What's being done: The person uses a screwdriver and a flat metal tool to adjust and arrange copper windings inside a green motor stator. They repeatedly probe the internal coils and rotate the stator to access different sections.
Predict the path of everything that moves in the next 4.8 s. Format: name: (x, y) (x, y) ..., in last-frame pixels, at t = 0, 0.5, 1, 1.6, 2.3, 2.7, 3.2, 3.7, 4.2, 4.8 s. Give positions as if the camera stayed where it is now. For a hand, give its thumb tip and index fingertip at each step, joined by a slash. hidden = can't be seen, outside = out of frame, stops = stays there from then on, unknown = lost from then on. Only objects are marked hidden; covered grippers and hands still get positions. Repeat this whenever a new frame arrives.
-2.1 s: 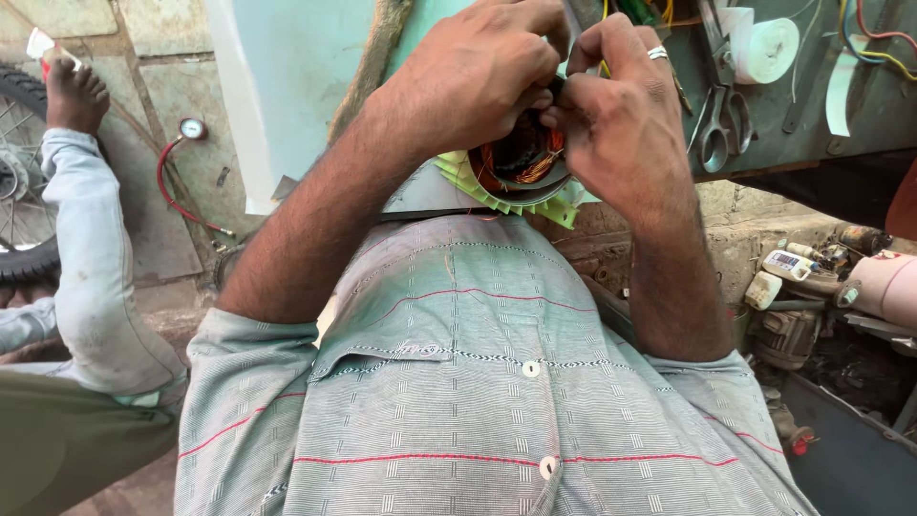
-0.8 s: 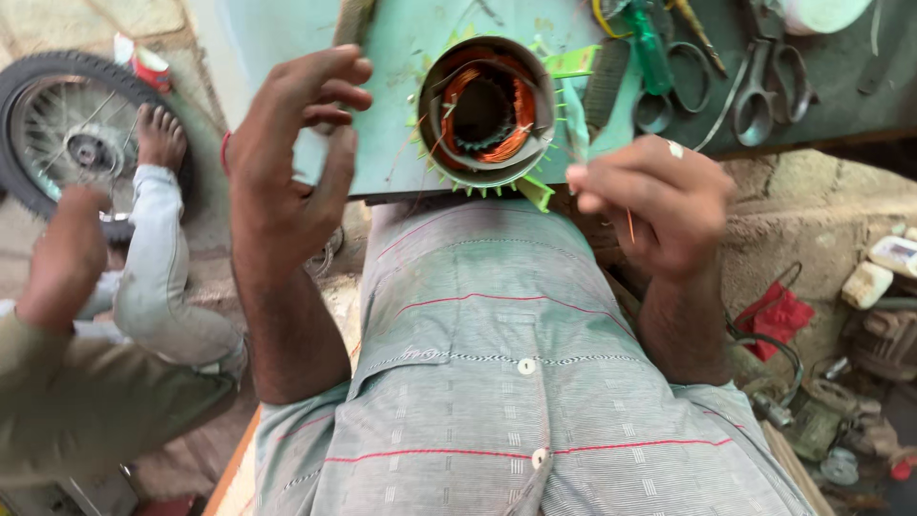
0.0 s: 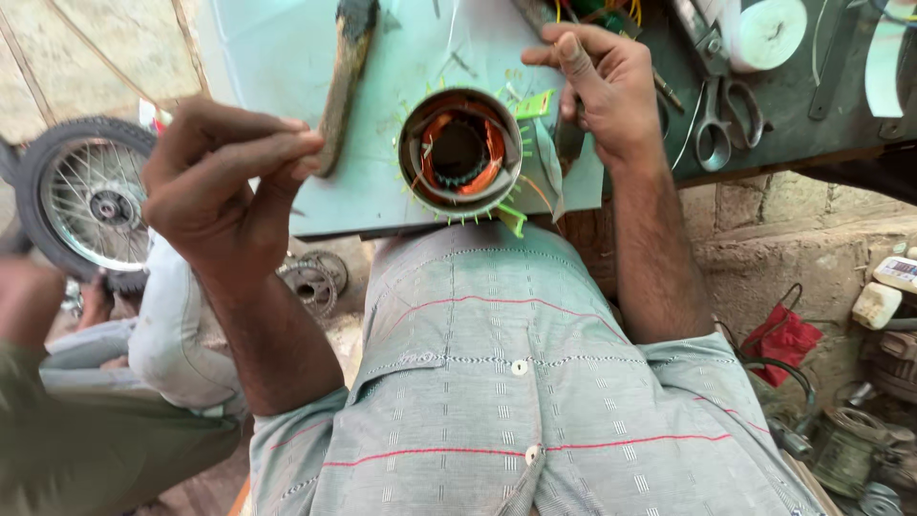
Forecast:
flat dark tool with tapered tip: (569, 135) (569, 135) (569, 135) (569, 135) (569, 135) (599, 118) (699, 109) (728, 102) (702, 171) (614, 167)
left hand: (321, 150)/(299, 133) (305, 218)/(279, 203) (420, 250)/(428, 211) (192, 181)/(220, 172) (289, 133)/(298, 137) (284, 129)/(292, 133) (338, 123)/(343, 124) (522, 130)/(543, 61) (504, 104)/(526, 89) (516, 140)/(518, 124)
right hand: (569, 43)/(551, 41) (816, 23)/(789, 30) (558, 204)/(555, 189) (760, 160)/(740, 148) (574, 144)/(602, 128) (572, 142)/(613, 97) (724, 121)/(738, 79) (689, 121)/(717, 102) (623, 174)/(632, 147) (564, 175)/(581, 140)

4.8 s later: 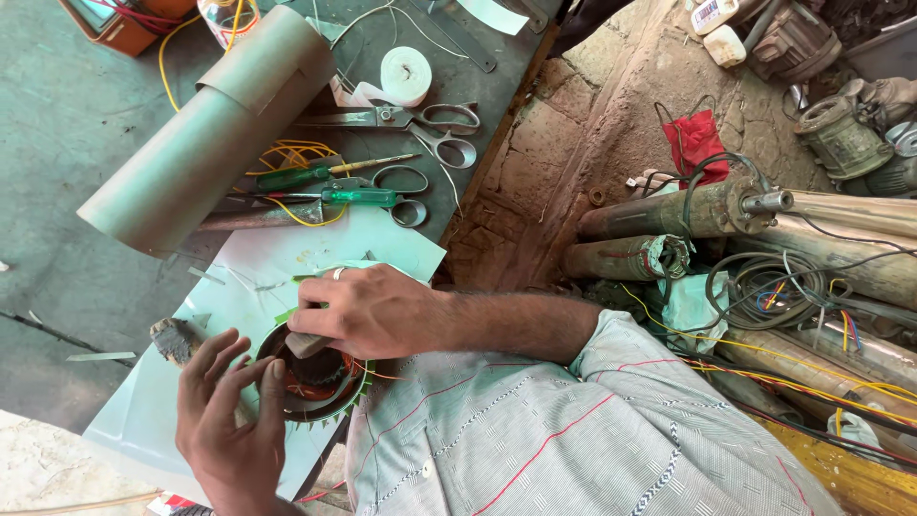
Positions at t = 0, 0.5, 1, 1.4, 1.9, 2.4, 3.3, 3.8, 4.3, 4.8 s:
green motor stator with copper windings: (315, 370) (320, 370) (330, 362) (332, 360) (332, 355) (323, 335) (333, 339) (342, 339) (342, 342) (330, 351)
flat dark tool with tapered tip: (308, 341) (312, 356) (314, 359) (310, 369) (306, 373) (307, 282) (227, 361) (219, 364) (239, 355) hidden
left hand: (276, 366)/(264, 359) (284, 377)/(279, 380) (294, 380)/(292, 388) (291, 377)/(291, 388) (289, 378)/(293, 381) (252, 368)/(249, 380) (324, 400)/(304, 387) (328, 403)/(312, 390) (323, 407)/(310, 391) (228, 310)/(274, 291)
right hand: (323, 347)/(301, 326) (336, 341)/(336, 332) (346, 339)/(326, 334) (341, 350)/(302, 330) (345, 349)/(306, 330) (342, 261)/(322, 258) (300, 345)/(285, 323) (287, 339)/(259, 337) (294, 352)/(275, 329) (241, 361)/(266, 342)

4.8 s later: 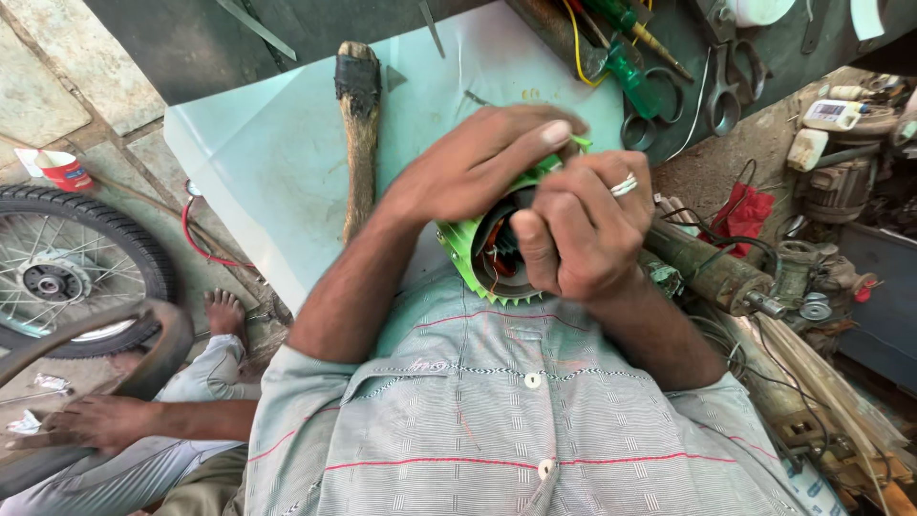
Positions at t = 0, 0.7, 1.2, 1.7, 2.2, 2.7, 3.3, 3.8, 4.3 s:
green motor stator with copper windings: (509, 229) (503, 236) (509, 228) (513, 221) (514, 219) (518, 235) (536, 253) (500, 227) (469, 194)
flat dark tool with tapered tip: hidden hidden (576, 218) (567, 210) (556, 207) (558, 207) (742, 274) stops
left hand: (552, 132)/(573, 147) (527, 151)/(573, 143) (518, 136)/(556, 154) (521, 136)/(556, 151) (526, 132)/(560, 151) (540, 171)/(580, 139) (589, 176)/(594, 154) (546, 160)/(527, 150) (471, 154)/(451, 143)
right hand: (527, 208)/(553, 210) (532, 157)/(560, 182) (560, 210)/(583, 192) (558, 214)/(574, 191) (538, 212)/(554, 187) (575, 193)/(574, 196) (795, 293)/(747, 260) (824, 308)/(773, 270) (818, 305)/(765, 269)

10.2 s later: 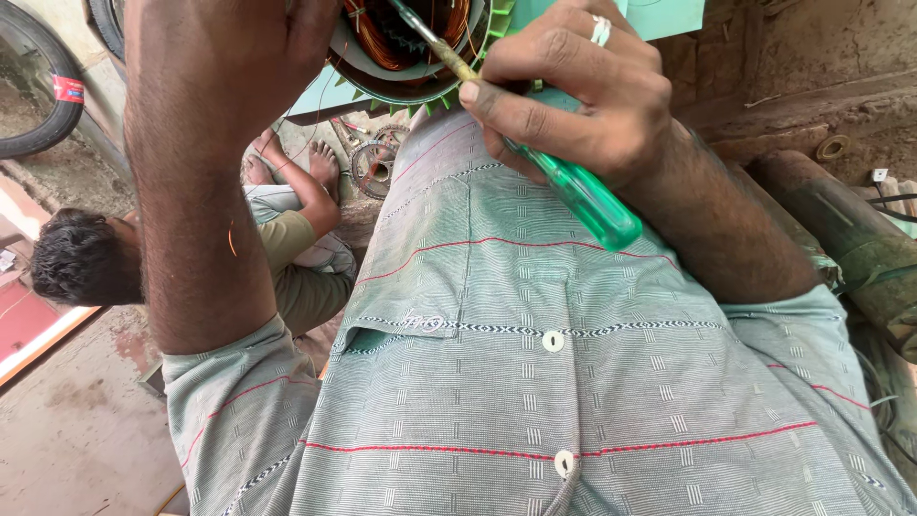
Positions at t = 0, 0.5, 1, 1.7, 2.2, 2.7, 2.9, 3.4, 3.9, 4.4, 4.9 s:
green motor stator with copper windings: hidden hidden (412, 23) (448, 43) (448, 43) (448, 43) (448, 43) (517, 58) (545, 13) (545, 36) (537, 68)
flat dark tool with tapered tip: hidden hidden hidden hidden outside outside outside outside (678, 20) outside outside
green screwdriver with yellowish shaft: (509, 125) (515, 118) (513, 112) outside outside stops
right hand: (471, 118)/(475, 97) (494, 110)/(483, 89) (481, 108)/(476, 84) outside outside outside outside outside (720, 63)/(799, 2) outside (502, 3)/outside

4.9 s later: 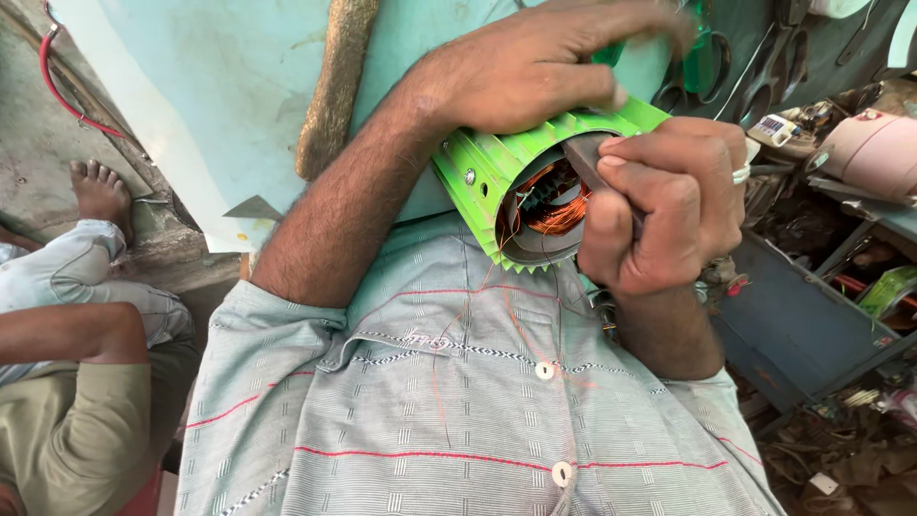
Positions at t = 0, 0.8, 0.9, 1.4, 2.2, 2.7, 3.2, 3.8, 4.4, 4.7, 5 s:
green motor stator with copper windings: (545, 186) (541, 199) (538, 199) (527, 194) (525, 203) (540, 205) (592, 212) (555, 223) (570, 182) (604, 192) (593, 198)
flat dark tool with tapered tip: (593, 166) (588, 191) (585, 192) (551, 185) (539, 203) (771, 133) (668, 85) (668, 85) hidden hidden hidden
left hand: (604, 87)/(658, 61) (620, 118)/(642, 129) (624, 117)/(649, 125) (616, 108)/(587, 120) (634, 129)/(600, 128) (576, 121)/(637, 107) (597, 183)/(579, 146) (579, 195)/(564, 150) (555, 122)/(556, 88) (556, 123)/(556, 91) (557, 147)/(577, 107)
right hand: (602, 183)/(619, 164) (609, 217)/(619, 196) (600, 244)/(613, 191) (549, 254)/(567, 171) (549, 238)/(561, 202) (904, 155)/(831, 120) (676, 146)/(699, 144) (604, 185)/(614, 184) (601, 190)/(590, 173) (739, 101)/(753, 81) (703, 96)/(724, 101)

